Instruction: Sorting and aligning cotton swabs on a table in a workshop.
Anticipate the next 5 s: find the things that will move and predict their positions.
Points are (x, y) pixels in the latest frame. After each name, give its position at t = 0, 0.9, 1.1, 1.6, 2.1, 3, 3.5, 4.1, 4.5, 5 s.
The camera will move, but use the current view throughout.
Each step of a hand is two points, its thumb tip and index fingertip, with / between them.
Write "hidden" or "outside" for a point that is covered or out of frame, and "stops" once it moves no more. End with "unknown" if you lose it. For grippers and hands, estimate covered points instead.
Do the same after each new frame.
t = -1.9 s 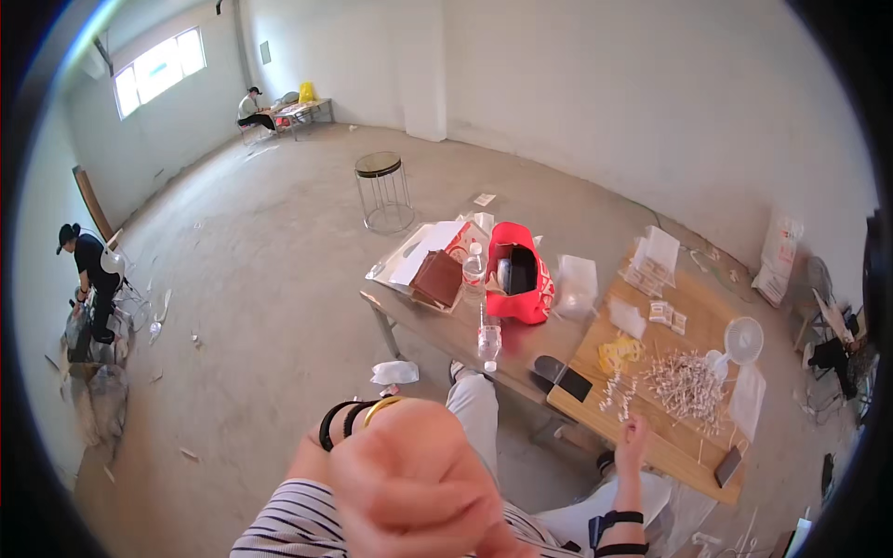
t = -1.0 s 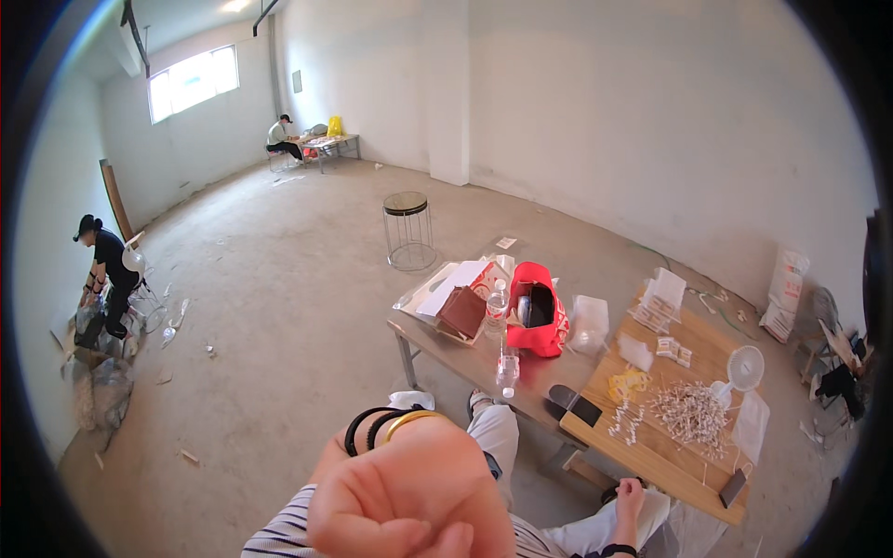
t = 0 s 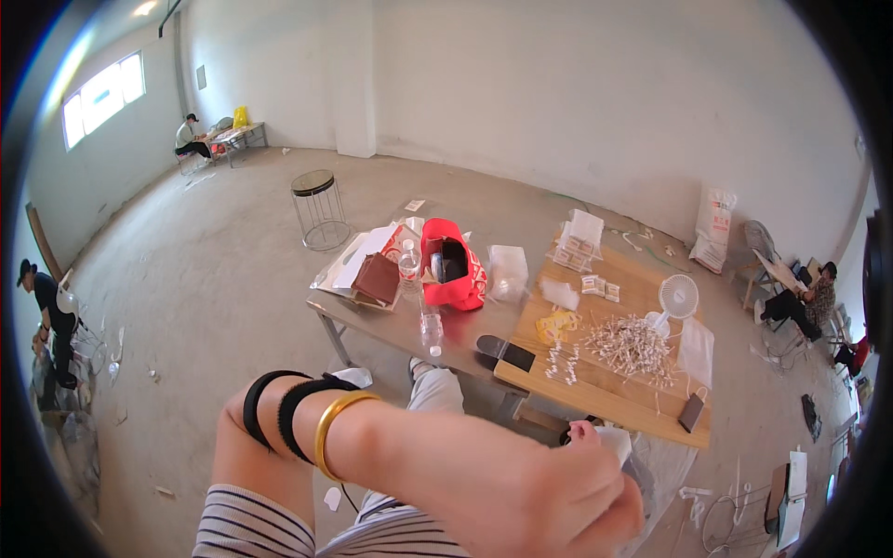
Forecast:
left hand: (607, 515)/(651, 533) (458, 408)/(446, 403) (475, 411)/(466, 407) (533, 400)/(538, 366) (548, 399)/(550, 362) unknown
right hand: (572, 426)/(571, 425) (588, 438)/(588, 437) (584, 423)/(584, 422) (578, 391)/(582, 377) (558, 386)/(563, 367) (593, 386)/(594, 374) (566, 373)/(567, 361) (578, 372)/(579, 359) stops

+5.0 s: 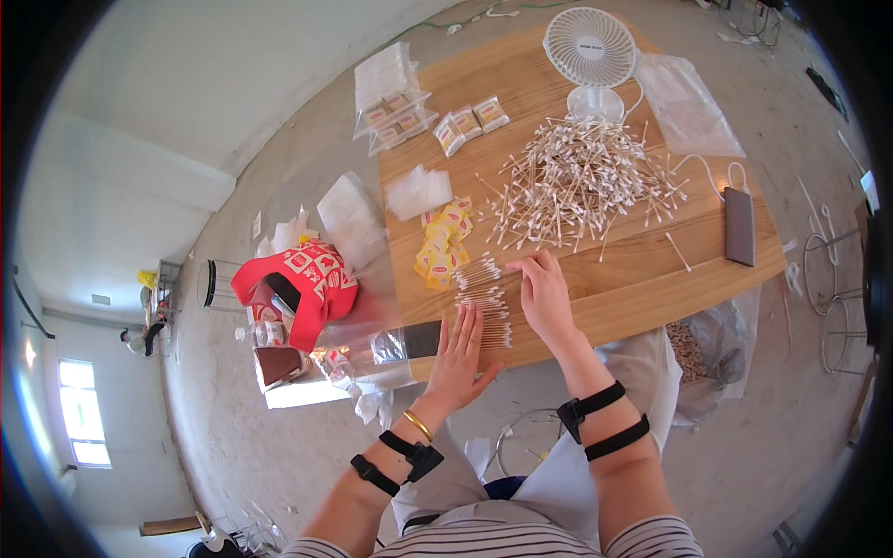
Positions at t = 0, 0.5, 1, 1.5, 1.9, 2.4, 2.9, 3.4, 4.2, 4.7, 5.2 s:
left hand: (500, 360)/(477, 309) (515, 334)/(484, 287) (493, 354)/(450, 309) (502, 354)/(481, 312) (509, 351)/(486, 311) (510, 351)/(485, 310) (514, 347)/(490, 306) (520, 343)/(494, 304) (519, 342)/(495, 304) (514, 338)/(473, 301) (523, 348)/(490, 308)
right hand: (526, 278)/(514, 268) (526, 278)/(513, 270) (502, 306)/(498, 303) (502, 310)/(496, 307) (507, 308)/(499, 303) (515, 302)/(505, 297) (521, 309)/(507, 298) (516, 298)/(506, 289) (523, 339)/(517, 288) (511, 340)/(511, 292) (518, 340)/(511, 293)

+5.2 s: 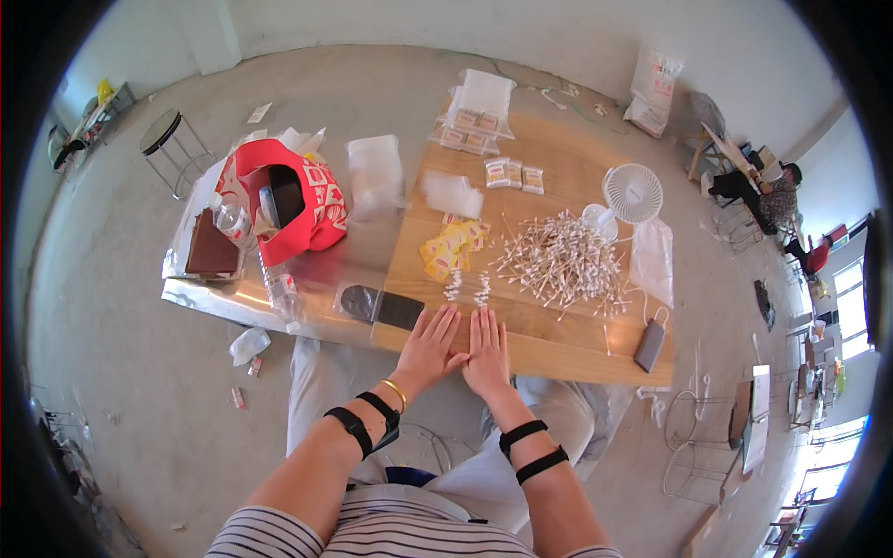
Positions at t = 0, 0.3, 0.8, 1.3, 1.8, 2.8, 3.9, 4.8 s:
bunch of cotton swabs: (462, 329) (466, 326) (462, 331) (448, 325) (407, 314) (419, 319) (411, 315) (405, 311)
left hand: (467, 357)/(455, 313) (466, 357)/(456, 312) (466, 357)/(455, 314) (395, 306)/(391, 292) (396, 326)/(383, 292) (416, 341)/(409, 302) (412, 335)/(394, 295) (386, 296)/(382, 279)
right hand: (457, 350)/(475, 311) (480, 329)/(487, 304) (458, 352)/(476, 313) (440, 350)/(470, 312) (396, 340)/(428, 302) (469, 306)/(470, 306) (406, 338)/(431, 301) (401, 327)/(426, 293)

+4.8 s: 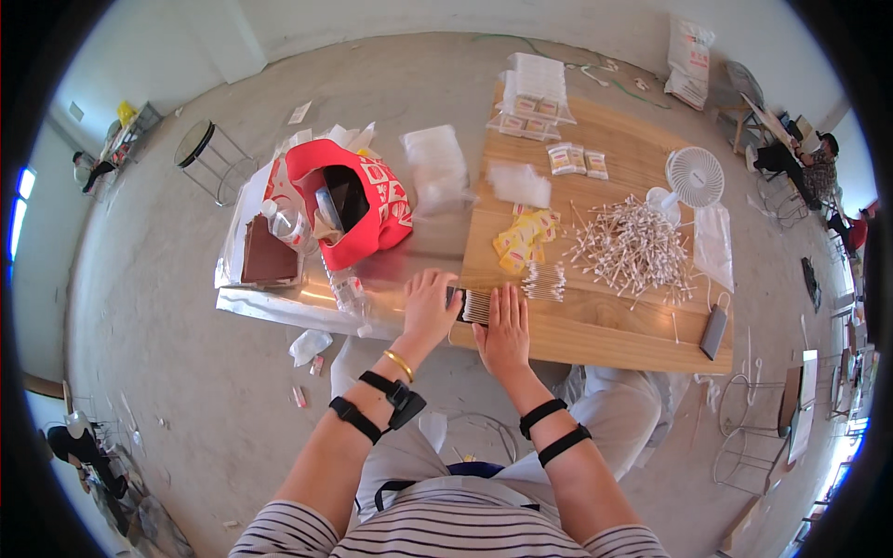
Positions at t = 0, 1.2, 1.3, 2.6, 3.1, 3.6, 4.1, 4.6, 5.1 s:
bunch of cotton swabs: (477, 307) hidden hidden (478, 310) (468, 308) (463, 306) (458, 306) (447, 304) (441, 302)
yellow paper label: hidden (462, 286) (463, 296) hidden (468, 305) (463, 302) (456, 302) (448, 302) (441, 301)
small clear plastic bag: (419, 297) (423, 302) (423, 302) (423, 302) (435, 303) (435, 302) (443, 304) (441, 304) (435, 302)
left hand: (458, 294)/(453, 276) (459, 277)/(461, 276) (460, 282)/(461, 281) (480, 333)/(473, 295) (451, 310)/(440, 300) (446, 302)/(441, 305) (451, 302)/(444, 302) (425, 279)/(422, 295) (425, 295)/(411, 280)

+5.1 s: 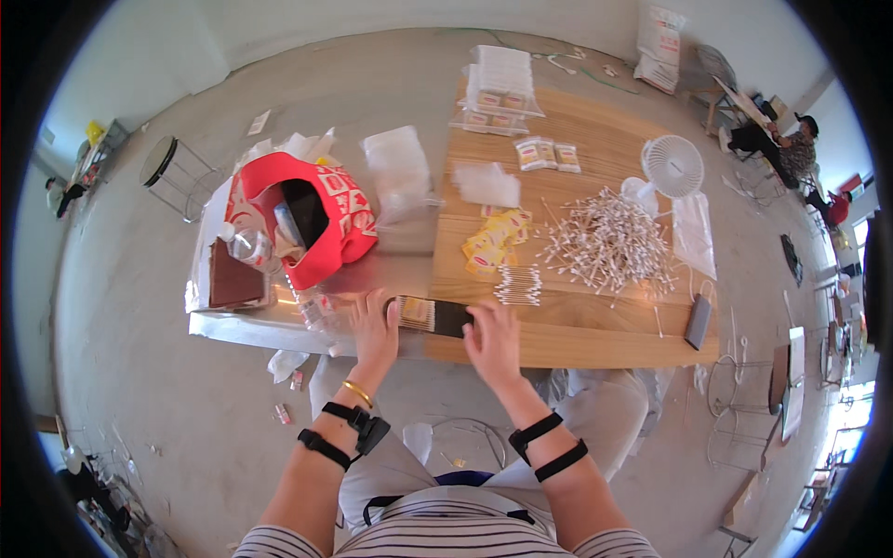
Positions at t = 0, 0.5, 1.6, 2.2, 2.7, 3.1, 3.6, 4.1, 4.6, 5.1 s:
bunch of cotton swabs: (519, 285) (517, 292) (518, 322) (516, 323) (499, 323) (505, 325) (512, 325) (512, 321) (501, 318) (497, 319)
left hand: (399, 306)/(384, 291) (514, 328)/(512, 284) (514, 354)/(511, 307) (517, 356)/(507, 305) (507, 344)/(482, 298) (510, 350)/(499, 304) (512, 353)/(502, 306) (511, 352)/(501, 306) (500, 337)/(481, 293) (502, 342)/(482, 295)
right hand: (463, 330)/(471, 303) (525, 296)/(523, 280) (529, 331)/(535, 305) (523, 338)/(536, 306) (491, 339)/(516, 301) (501, 334)/(518, 298) (524, 286)/(524, 280) (522, 331)/(531, 298) (497, 342)/(522, 301) (493, 340)/(515, 300)

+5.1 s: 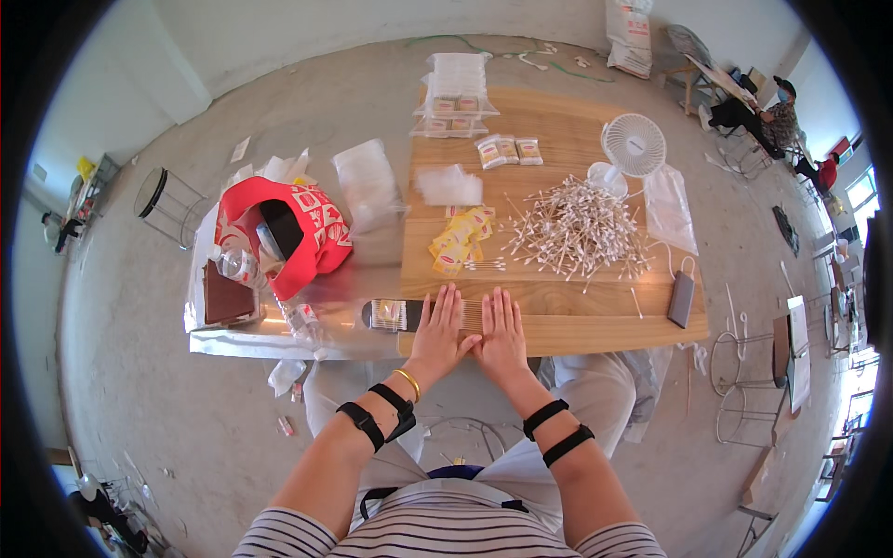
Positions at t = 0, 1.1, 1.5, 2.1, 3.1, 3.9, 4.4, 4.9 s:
bunch of cotton swabs: (472, 315) (420, 316) (418, 315) (415, 316) (402, 314) (390, 315) stops
left hand: (480, 337)/(457, 293) (373, 288)/(372, 311) (371, 289)/(374, 311) (375, 290)/(377, 304) (374, 295)/(372, 302) (490, 334)/(483, 286) unknown
right hand: (472, 336)/(489, 295) (424, 335)/(436, 295) (422, 333)/(432, 294) (408, 339)/(432, 293) (396, 336)/(417, 295) (499, 297)/(500, 292) (530, 285)/(535, 283) (494, 307)/(488, 287)

